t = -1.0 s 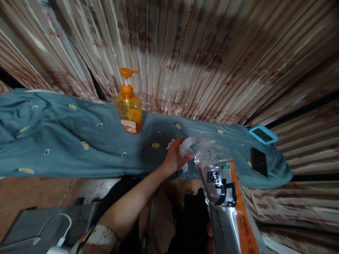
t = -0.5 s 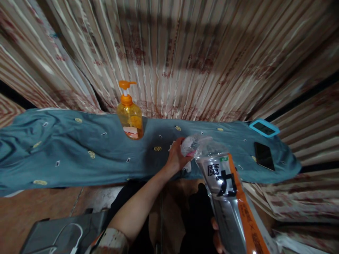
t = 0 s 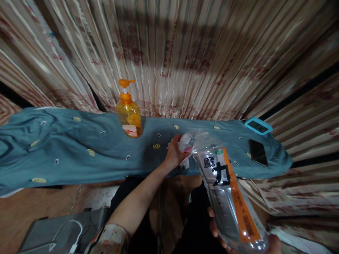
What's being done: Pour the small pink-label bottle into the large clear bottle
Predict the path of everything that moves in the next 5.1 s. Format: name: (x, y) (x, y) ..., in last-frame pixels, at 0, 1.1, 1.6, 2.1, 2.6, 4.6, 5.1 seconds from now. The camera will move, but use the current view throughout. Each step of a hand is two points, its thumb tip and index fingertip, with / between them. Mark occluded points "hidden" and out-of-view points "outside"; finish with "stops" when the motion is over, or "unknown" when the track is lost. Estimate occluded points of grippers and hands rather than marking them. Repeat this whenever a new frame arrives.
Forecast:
right hand: (275, 235)/(225, 194) (272, 228)/(224, 194) (259, 212)/(230, 188) (277, 233)/(227, 198) (277, 231)/(230, 199) unknown

